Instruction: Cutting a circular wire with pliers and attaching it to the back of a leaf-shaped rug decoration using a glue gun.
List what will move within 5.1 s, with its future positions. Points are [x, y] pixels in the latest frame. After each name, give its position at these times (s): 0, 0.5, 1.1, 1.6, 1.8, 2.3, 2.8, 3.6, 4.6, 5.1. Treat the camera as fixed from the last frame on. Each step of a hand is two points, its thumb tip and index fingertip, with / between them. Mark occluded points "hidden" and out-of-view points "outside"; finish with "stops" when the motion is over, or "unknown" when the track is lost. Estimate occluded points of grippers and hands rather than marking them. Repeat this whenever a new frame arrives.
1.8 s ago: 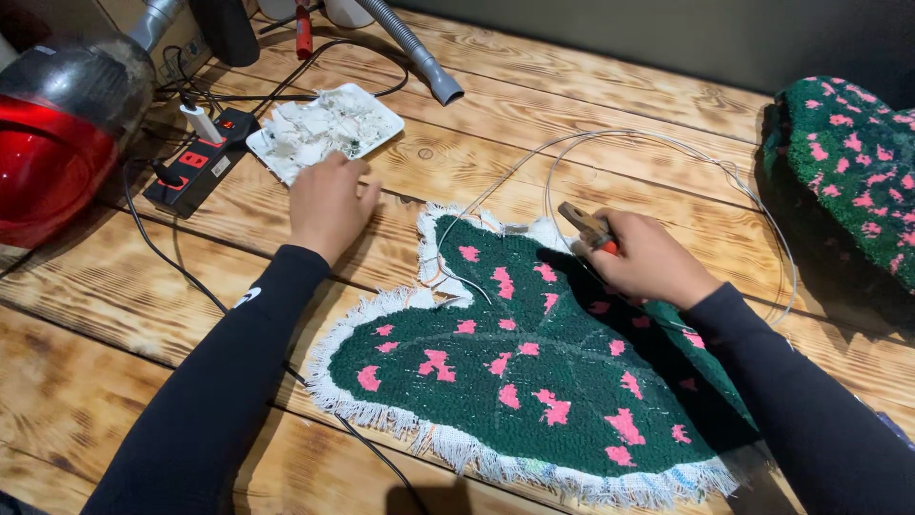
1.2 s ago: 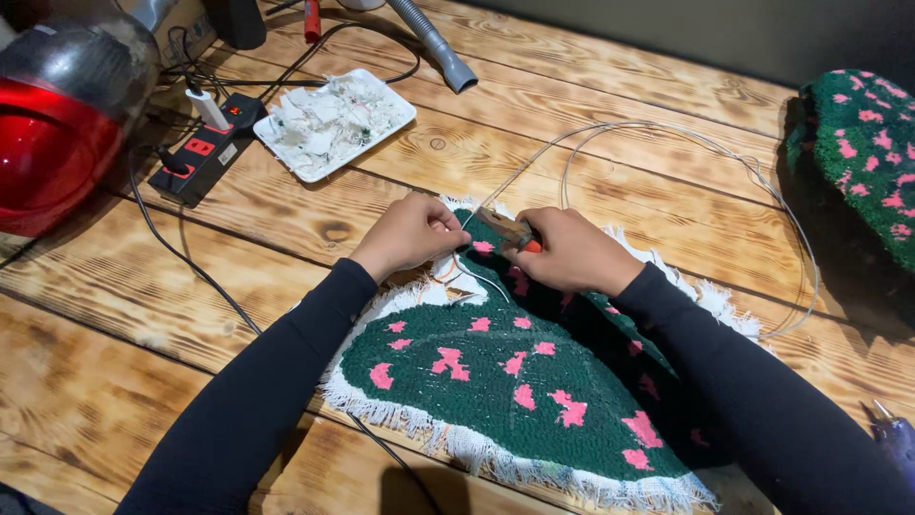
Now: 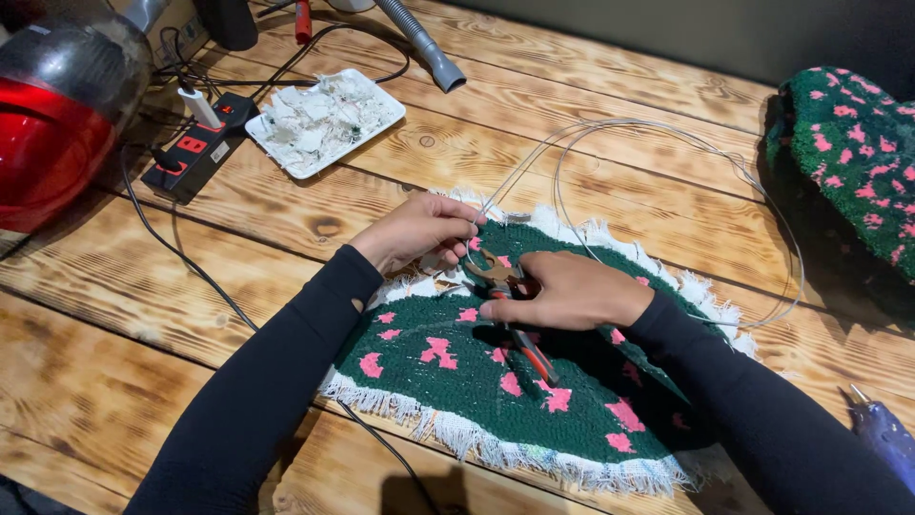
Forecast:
red-handled pliers: [513, 305] [520, 301] [504, 321] [508, 327] [505, 325] [497, 310] [501, 309] [489, 277] [505, 266] [555, 239]
looped silver wire: [665, 126] [664, 125] [664, 126] [659, 110] [660, 110] [652, 107] [643, 104] [653, 111] [657, 117] [665, 114]
left hand: [472, 228]/[483, 224] [473, 232]/[482, 228] [490, 201]/[492, 222] [484, 204]/[489, 217] [486, 209]/[488, 219] [489, 214]/[490, 224] [491, 210]/[490, 222] [477, 191]/[484, 198] [468, 189]/[474, 197] [467, 195]/[474, 198]
right hand: [490, 312]/[538, 304] [516, 322]/[532, 305] [498, 333]/[521, 330] [498, 346]/[514, 342] [495, 341]/[516, 335] [509, 312]/[504, 323] [492, 320]/[516, 334] [481, 295]/[516, 278] [504, 294]/[526, 262] [550, 256]/[560, 251]

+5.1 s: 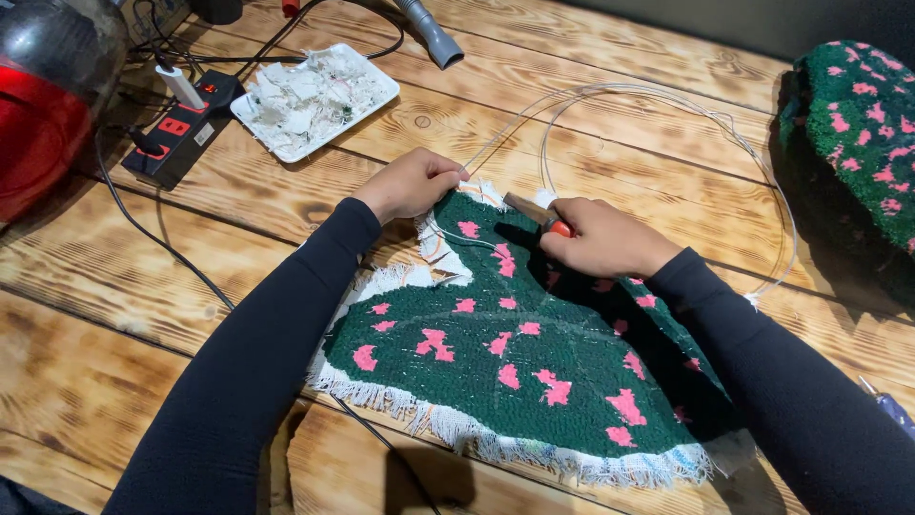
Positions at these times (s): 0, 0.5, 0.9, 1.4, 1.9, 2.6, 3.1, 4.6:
red-handled pliers: [552, 223] [499, 224] [486, 233] [532, 154] [552, 120] [491, 170] [495, 157] [473, 172]
looped silver wire: [665, 93] [660, 101] [657, 101] [664, 117] [687, 104] [665, 122] [663, 104] [675, 79]
left hand: [460, 179]/[468, 181] [462, 177]/[469, 187] [464, 172]/[465, 176] [464, 182]/[469, 182] [459, 186]/[457, 191] [428, 183]/[454, 177] [443, 200]/[465, 196] [424, 210]/[431, 206]
right hand: [546, 240]/[556, 236] [467, 239]/[512, 235] [463, 243]/[498, 246] [533, 161]/[523, 129] [536, 137]/[537, 125] [468, 184]/[464, 152] [462, 185]/[482, 154] [450, 196]/[477, 175]

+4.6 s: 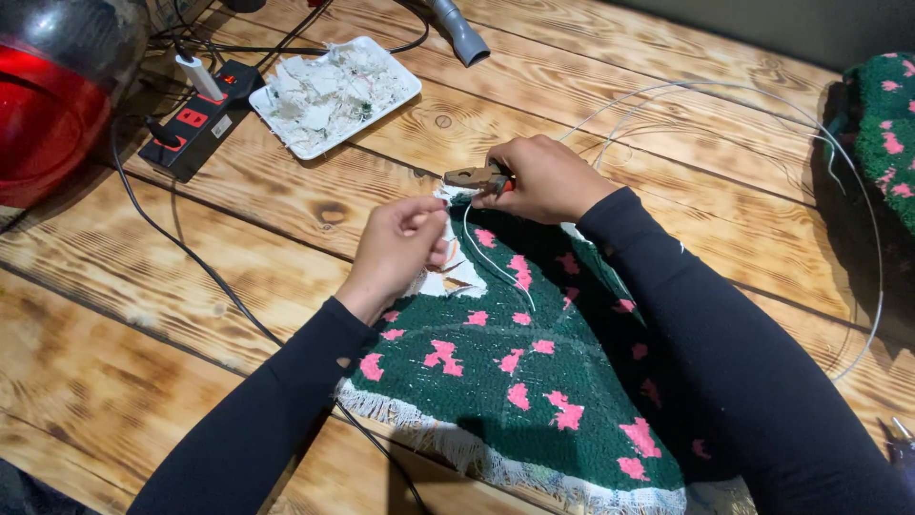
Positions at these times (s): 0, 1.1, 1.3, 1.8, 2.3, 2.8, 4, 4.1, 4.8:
red-handled pliers: [499, 182] [486, 185] [520, 176] [520, 176] [521, 175] [522, 175] [558, 241] [557, 269] [539, 286]
looped silver wire: [736, 89] [700, 154] [705, 156] [705, 164] [709, 170] [709, 173] [703, 178] stops
left hand: [445, 219]/[452, 214] [450, 226]/[443, 218] [448, 226]/[444, 220] [445, 222]/[445, 221] [446, 227]/[446, 222] [447, 241]/[435, 217] [474, 264]/[449, 255] [471, 263]/[455, 250] [464, 292]/[468, 261]
right hand: [474, 207]/[503, 184] [466, 207]/[486, 192] [498, 196]/[519, 185] [501, 194]/[517, 181] [502, 193]/[528, 183] [502, 194]/[527, 186] [545, 253]/[563, 232] [559, 280]/[569, 257] [555, 288]/[549, 266]

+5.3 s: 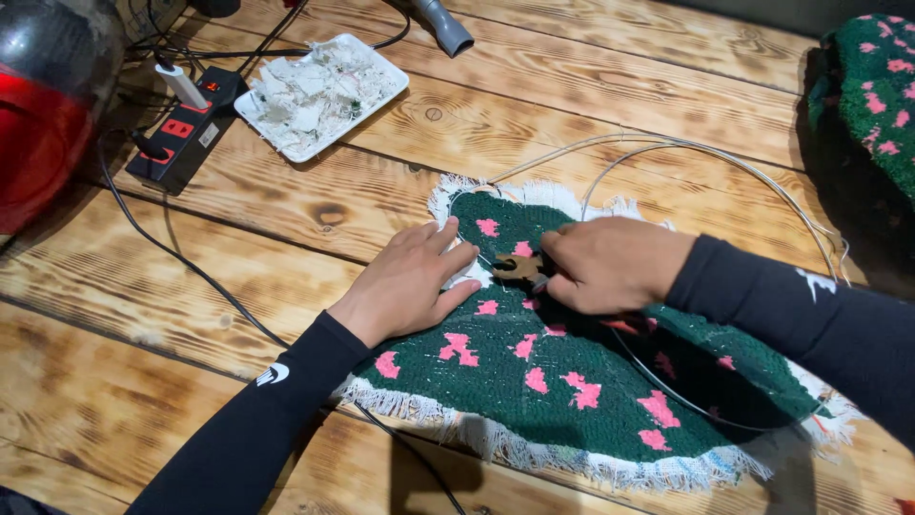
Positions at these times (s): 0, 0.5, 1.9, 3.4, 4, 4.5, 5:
red-handled pliers: [546, 276] [531, 325] [509, 241] [522, 254] [576, 238] [573, 226] [558, 156]
looped silver wire: [711, 149] [716, 158] [691, 149] [698, 142] [698, 149] [693, 145] [696, 140]
left hand: [474, 287]/[468, 255] [474, 295]/[473, 248] [473, 302]/[466, 263] [472, 299]/[472, 256] [472, 302]/[474, 256] [473, 303]/[489, 255] [488, 317]/[487, 258]
right hand: [555, 283]/[559, 260] [505, 347]/[565, 345] [503, 244]/[473, 229] [521, 250]/[513, 234] [591, 234]/[580, 212] [583, 243]/[579, 211] [562, 172]/[569, 156]

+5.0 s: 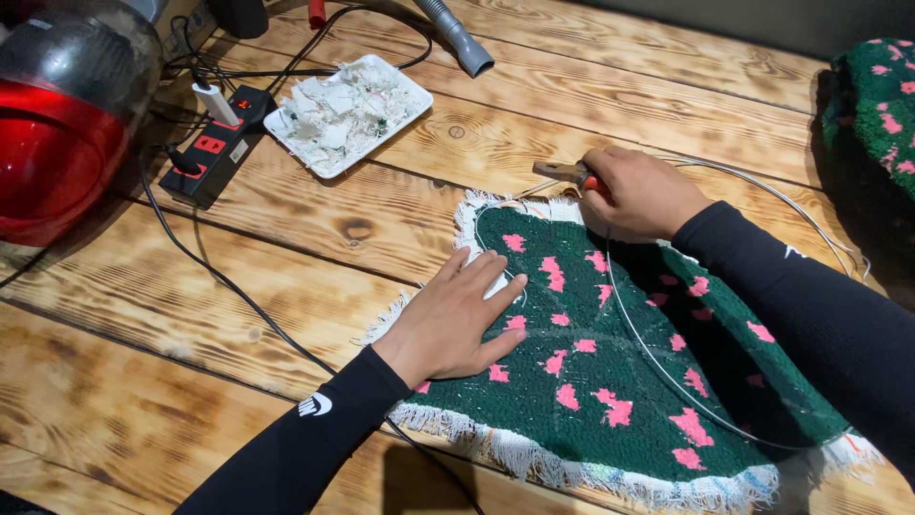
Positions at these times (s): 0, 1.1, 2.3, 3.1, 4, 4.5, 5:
red-handled pliers: [586, 179] [525, 162] [532, 171] [518, 180] [511, 191] [515, 194] [514, 202]
looped silver wire: [729, 169] [764, 75] [746, 197] [754, 162] [759, 229] [751, 251] [699, 270]
left hand: [521, 336]/[519, 278] [521, 346]/[540, 295] [516, 342]/[513, 280] stops
right hand: [590, 195]/[596, 179] [502, 195]/[544, 151] [514, 192]/[540, 185] [520, 198]/[537, 185] [503, 205]/[532, 196] [519, 207]/[538, 203] [519, 213]/[535, 209]

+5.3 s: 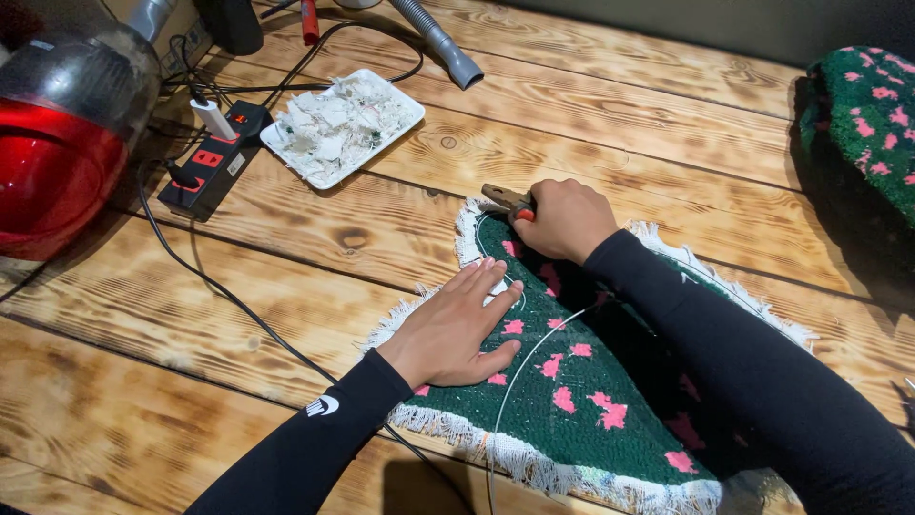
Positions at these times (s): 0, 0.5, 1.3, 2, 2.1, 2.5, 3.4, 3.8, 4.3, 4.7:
red-handled pliers: [522, 207] [580, 208] [582, 213] [590, 201] [583, 201] [566, 222] [564, 216] stops
looped silver wire: [686, 263] [637, 283] [640, 290] [641, 282] [641, 281] [644, 283] stops
left hand: [513, 344]/[515, 282] [510, 300]/[511, 284] [509, 266]/[502, 232] [517, 286]/[492, 256] [518, 287]/[490, 262] [525, 295]/[491, 255] [528, 308]/[492, 259] stops
right hand: [521, 217]/[540, 214] [571, 227]/[587, 220] [572, 233]/[579, 229] [573, 217]/[603, 208] [573, 217]/[601, 209] [572, 228]/[581, 216] [568, 240]/[585, 216] [576, 230]/[585, 210] [572, 227]/[581, 204] [566, 230]/[593, 224]

